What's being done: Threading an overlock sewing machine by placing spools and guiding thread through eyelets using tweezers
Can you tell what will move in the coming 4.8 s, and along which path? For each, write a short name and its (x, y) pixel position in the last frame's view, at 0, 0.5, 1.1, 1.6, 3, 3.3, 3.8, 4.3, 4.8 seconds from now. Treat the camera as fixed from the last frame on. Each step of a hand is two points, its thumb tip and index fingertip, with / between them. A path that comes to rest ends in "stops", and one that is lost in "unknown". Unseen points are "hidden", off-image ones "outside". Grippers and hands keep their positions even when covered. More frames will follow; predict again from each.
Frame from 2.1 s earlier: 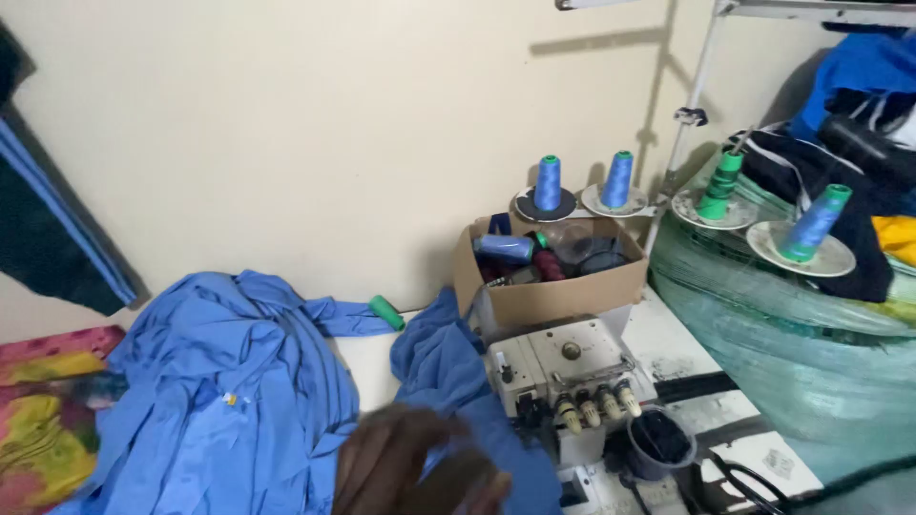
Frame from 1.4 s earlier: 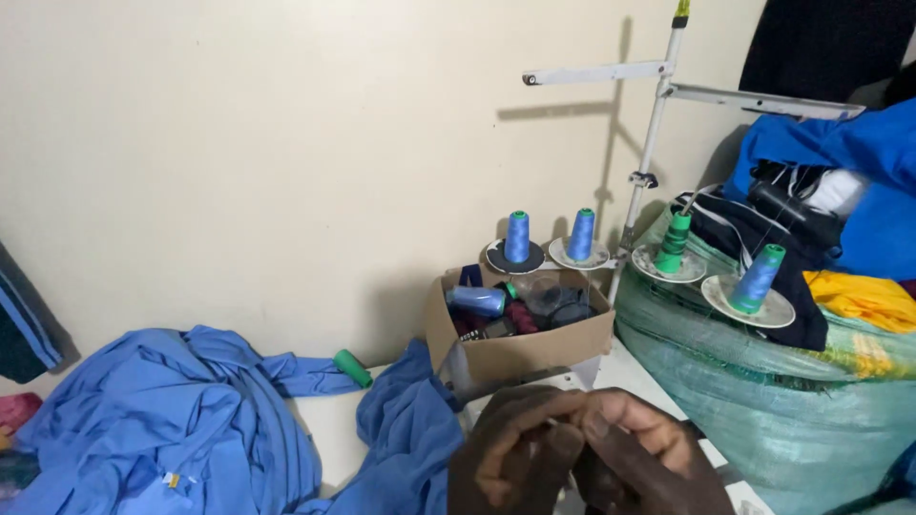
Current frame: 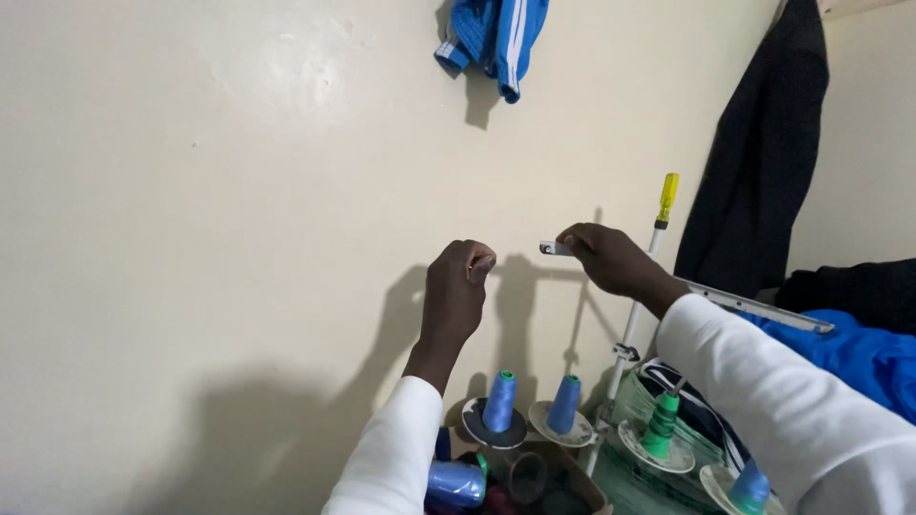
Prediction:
white thread guide arm: (563, 249) (595, 260) (626, 279) (636, 273) hidden hidden hidden hidden hidden
thin blue thread: (492, 263) (547, 259) (627, 268) (616, 264) outside outside outside outside outside
left hand: (488, 256)/(490, 263) (544, 254)/(546, 260) (617, 274)/(615, 274) (601, 267)/(603, 267) outside outside outside outside outside
right hand: (569, 235)/(560, 240) (598, 244)/(591, 258) (625, 252)/(615, 271) (643, 252)/(631, 272) (714, 457)/(699, 442) outside outside outside outside

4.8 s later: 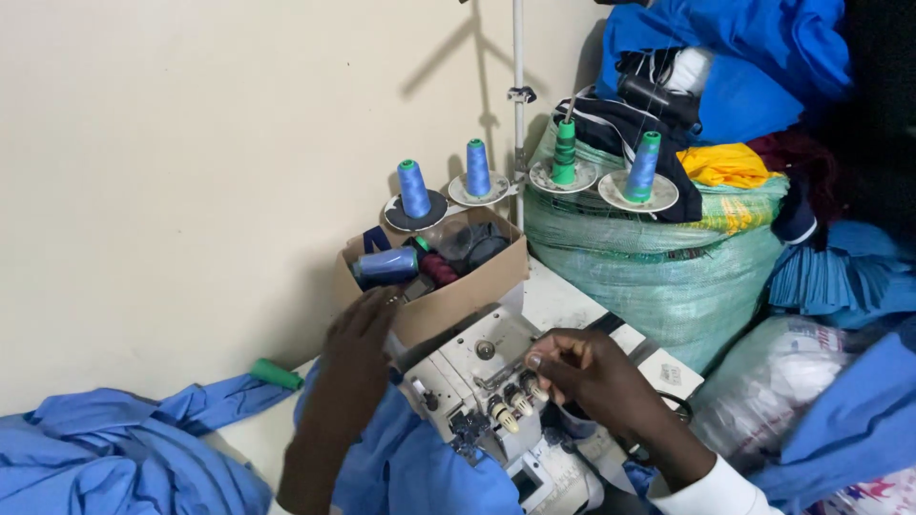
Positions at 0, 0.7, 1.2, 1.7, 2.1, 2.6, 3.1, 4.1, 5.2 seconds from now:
thin blue thread: (530, 359) (547, 354) (541, 348) (536, 346) (472, 293) (379, 7) outside outside outside
left hand: (385, 354)/(402, 303) (525, 367)/(543, 351) (531, 359)/(533, 349) (523, 347)/(528, 350) (453, 291)/(462, 296) (372, 16)/(376, 8) outside outside outside
right hand: (529, 357)/(527, 373) (549, 345)/(556, 369) (551, 341)/(556, 365) (543, 337)/(548, 363) (563, 305)/(563, 325) (462, 4)/outside (439, 7)/outside (437, 2)/outside (427, 9)/outside

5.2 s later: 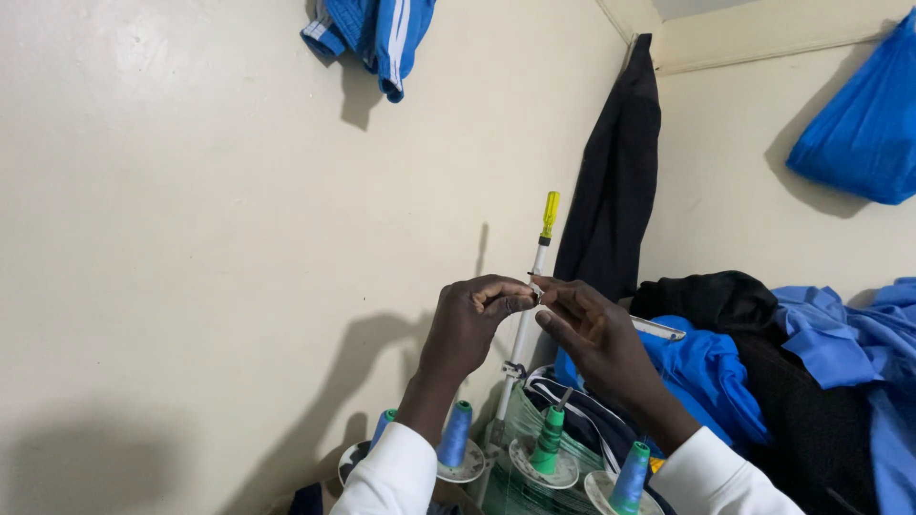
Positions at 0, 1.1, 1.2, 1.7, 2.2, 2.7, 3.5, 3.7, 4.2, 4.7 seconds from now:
white thread guide arm: (538, 292) (531, 283) (526, 282) (500, 275) (484, 267) (482, 263) (482, 267) (483, 268) (499, 268) (479, 264)
blue thread cone on black-padded plate: (381, 431) (381, 431) (381, 431) (381, 431) (381, 431) (381, 421) (422, 464) (440, 476) (465, 454) (465, 454)
blue thread cone on white plate: (454, 436) (454, 436) (454, 436) (454, 436) (454, 436) (454, 436) (480, 434) (490, 437) (495, 428) (495, 428)
left hand: (532, 296)/(533, 292) (536, 288)/(543, 284) (526, 290)/(536, 282) (470, 270)/(489, 258) (392, 307)/(394, 301) (354, 436)/(352, 437) (394, 487)/(414, 481) (422, 500)/(443, 460) (498, 259)/(489, 250) (452, 254)/(458, 255)
right hand: (536, 318)/(536, 302) (590, 305)/(581, 278) (593, 307)/(587, 283) (595, 314)/(595, 312) (534, 280)/(539, 282) (531, 276)/(530, 277) (525, 272)/(527, 277) (526, 277)/(528, 281) (531, 278)/(529, 276) (526, 281)/(524, 274)

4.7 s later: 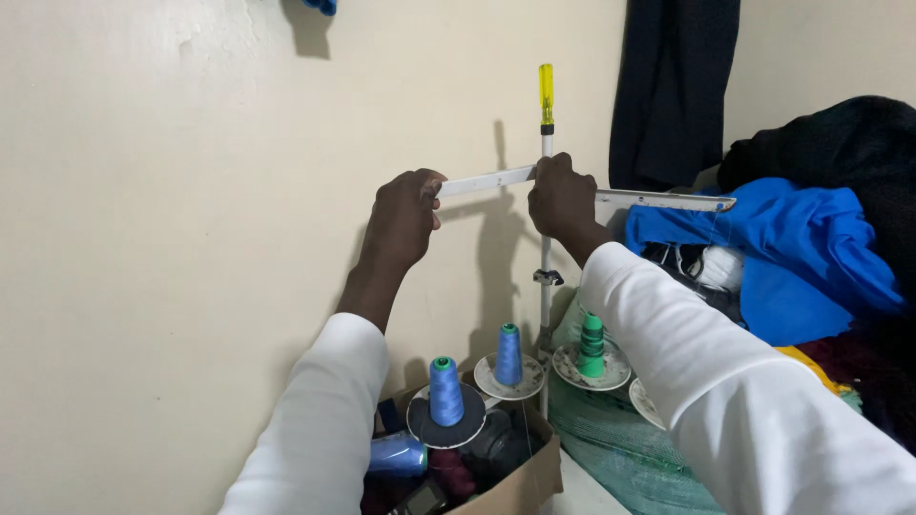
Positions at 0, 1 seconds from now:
left hand: (431, 185)/(443, 183) (350, 283)/(331, 252)

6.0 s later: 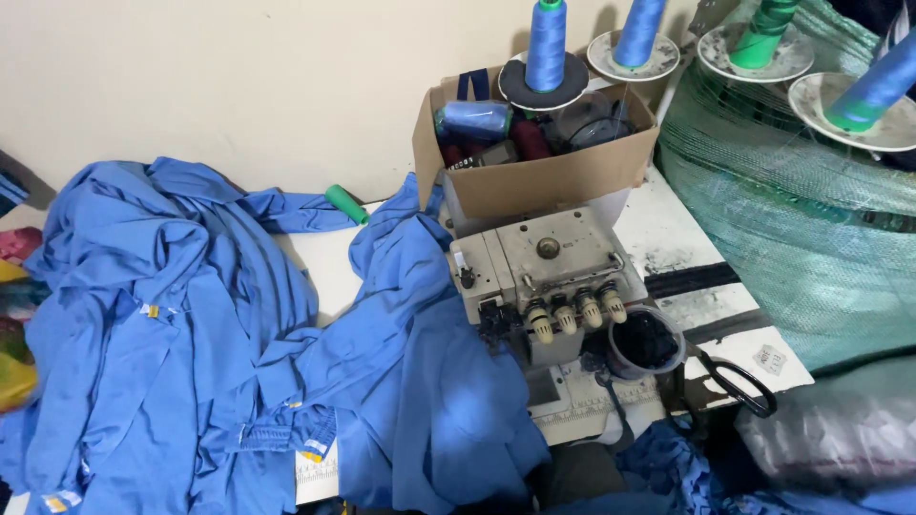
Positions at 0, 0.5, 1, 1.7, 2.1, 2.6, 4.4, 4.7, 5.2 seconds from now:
thin blue thread: hidden hidden hidden (542, 408) (544, 405) (524, 407) (544, 397) (609, 379) (582, 393)
metal tweezers: hidden hidden hidden hidden hidden hidden hidden (454, 495) (486, 470)

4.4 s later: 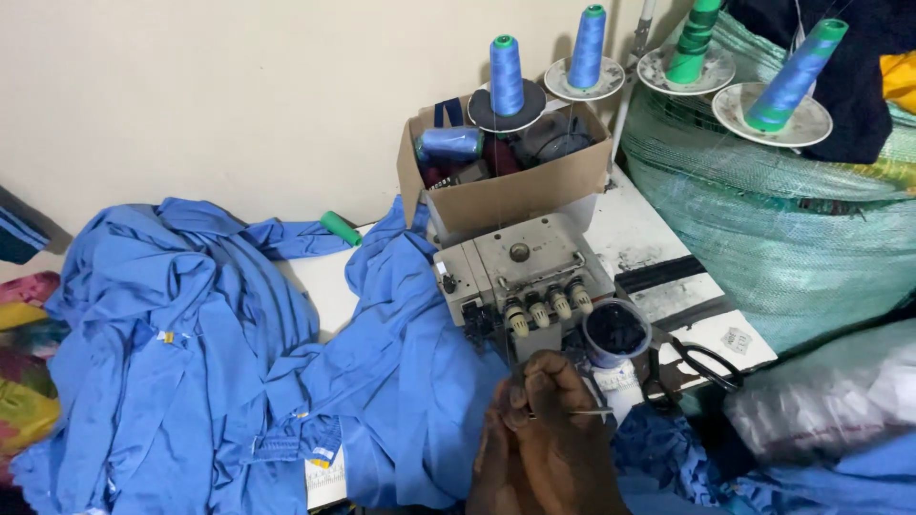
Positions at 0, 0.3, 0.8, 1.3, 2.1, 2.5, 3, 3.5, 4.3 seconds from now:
thin blue thread: (521, 383) (580, 365) (553, 377) (528, 391) (526, 396) (524, 393) (529, 390) (801, 36) (507, 273)
metal tweezers: hidden (451, 484) (477, 455) (507, 421) (509, 418) (510, 409) (517, 421) (521, 352) (525, 265)
right hand: (536, 378)/(533, 379) (589, 363)/(583, 372) (560, 379)/(550, 395) (537, 385)/(529, 396) (531, 394)/(524, 398) (552, 391)/(548, 366) (545, 394)/(527, 388) (764, 80)/(763, 94) (538, 255)/(529, 270)

